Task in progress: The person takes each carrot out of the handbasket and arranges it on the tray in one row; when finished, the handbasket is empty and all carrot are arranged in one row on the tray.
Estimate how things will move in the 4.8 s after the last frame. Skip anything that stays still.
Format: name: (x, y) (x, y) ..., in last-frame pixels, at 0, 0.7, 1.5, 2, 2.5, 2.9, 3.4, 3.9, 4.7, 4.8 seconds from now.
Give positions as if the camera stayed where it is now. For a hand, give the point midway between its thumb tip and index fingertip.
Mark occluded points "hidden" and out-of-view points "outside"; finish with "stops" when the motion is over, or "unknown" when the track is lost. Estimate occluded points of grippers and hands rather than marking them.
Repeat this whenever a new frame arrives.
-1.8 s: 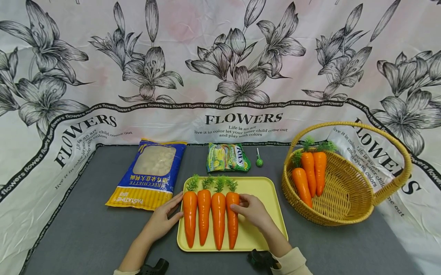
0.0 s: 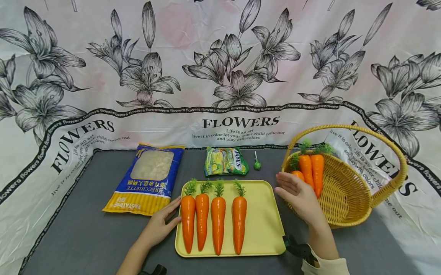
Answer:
orange carrot with green top: (318, 173) (318, 173) (318, 174) (318, 175) (319, 174) (321, 170) (324, 162) (328, 165) (286, 192) (279, 194)
right hand: (280, 180) (330, 153) (322, 157) (321, 159) (322, 158) (325, 155) (331, 149) (334, 150) (292, 177) (285, 178)

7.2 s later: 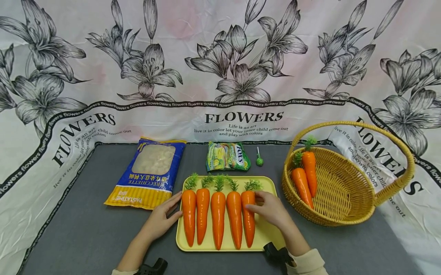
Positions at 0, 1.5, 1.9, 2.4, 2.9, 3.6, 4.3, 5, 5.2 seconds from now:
orange carrot with green top: (310, 171) (310, 171) (310, 171) (312, 172) (312, 173) (317, 168) (320, 176) (290, 197) (279, 203)
right hand: (252, 198) (322, 152) (318, 151) (313, 154) (312, 157) (318, 151) (321, 157) (296, 180) (283, 184)

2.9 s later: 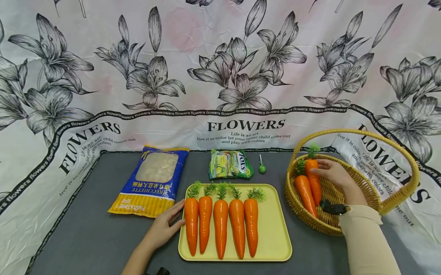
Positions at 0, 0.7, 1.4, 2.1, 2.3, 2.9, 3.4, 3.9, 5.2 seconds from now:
orange carrot with green top: (314, 180) (320, 175) (321, 183) (292, 205) (281, 211) (266, 221) stops
right hand: (315, 163) (320, 158) (323, 164) (298, 187) (285, 191) (266, 201) (265, 203) (264, 204) (273, 195)

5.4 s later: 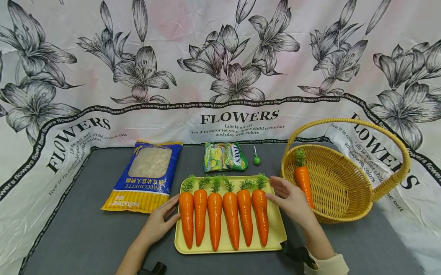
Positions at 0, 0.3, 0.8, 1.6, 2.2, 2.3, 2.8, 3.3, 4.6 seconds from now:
orange carrot with green top: (303, 183) (303, 183) (303, 183) (303, 183) (309, 190) (310, 190) (311, 191) (312, 187) hidden
right hand: (272, 184) (287, 176) (317, 154) (309, 162) (304, 170) (304, 171) (304, 172) (306, 166) (312, 171)

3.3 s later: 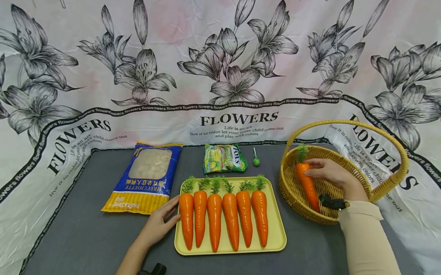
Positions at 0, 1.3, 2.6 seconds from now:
orange carrot with green top: (307, 185) (294, 187) (270, 209)
right hand: (306, 167) (311, 172) (274, 188)

